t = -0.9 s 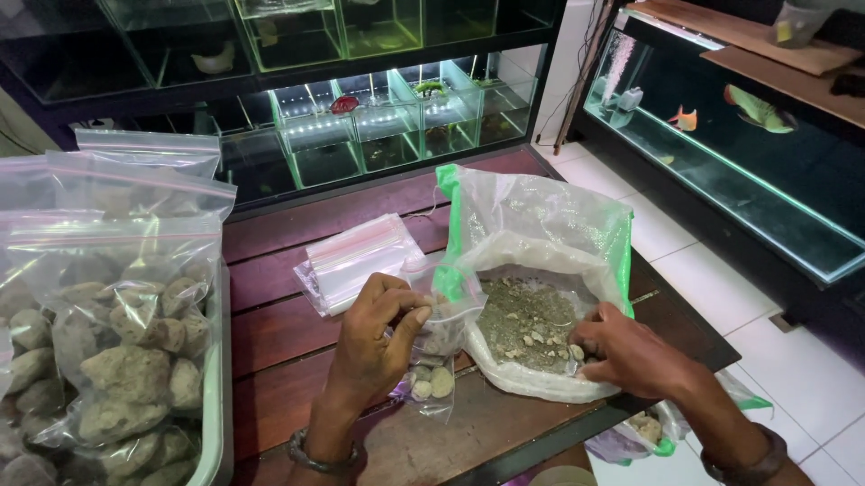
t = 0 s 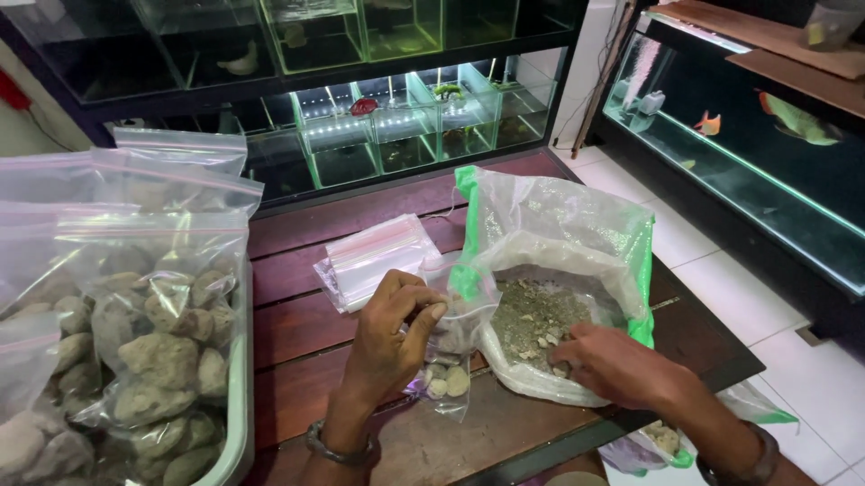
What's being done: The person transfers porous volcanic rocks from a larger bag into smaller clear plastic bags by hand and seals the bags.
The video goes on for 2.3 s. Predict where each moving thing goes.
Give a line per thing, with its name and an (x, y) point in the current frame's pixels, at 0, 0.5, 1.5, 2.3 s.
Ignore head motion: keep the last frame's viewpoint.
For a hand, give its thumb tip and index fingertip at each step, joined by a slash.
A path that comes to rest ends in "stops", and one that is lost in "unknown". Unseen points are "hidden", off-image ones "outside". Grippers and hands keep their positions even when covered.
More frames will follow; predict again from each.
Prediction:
small clear zip bag of rocks: (449, 346) (446, 347) (420, 336) (422, 338)
handful of small volcanic rocks: (561, 362) (456, 288) hidden hidden
left hand: (440, 307)/(443, 302) (440, 301)/(442, 303) (379, 271)/(386, 271) (388, 280)/(392, 277)
right hand: (572, 376)/(549, 368) (470, 299)/(451, 271) (473, 275)/(474, 230) (530, 241)/(526, 274)

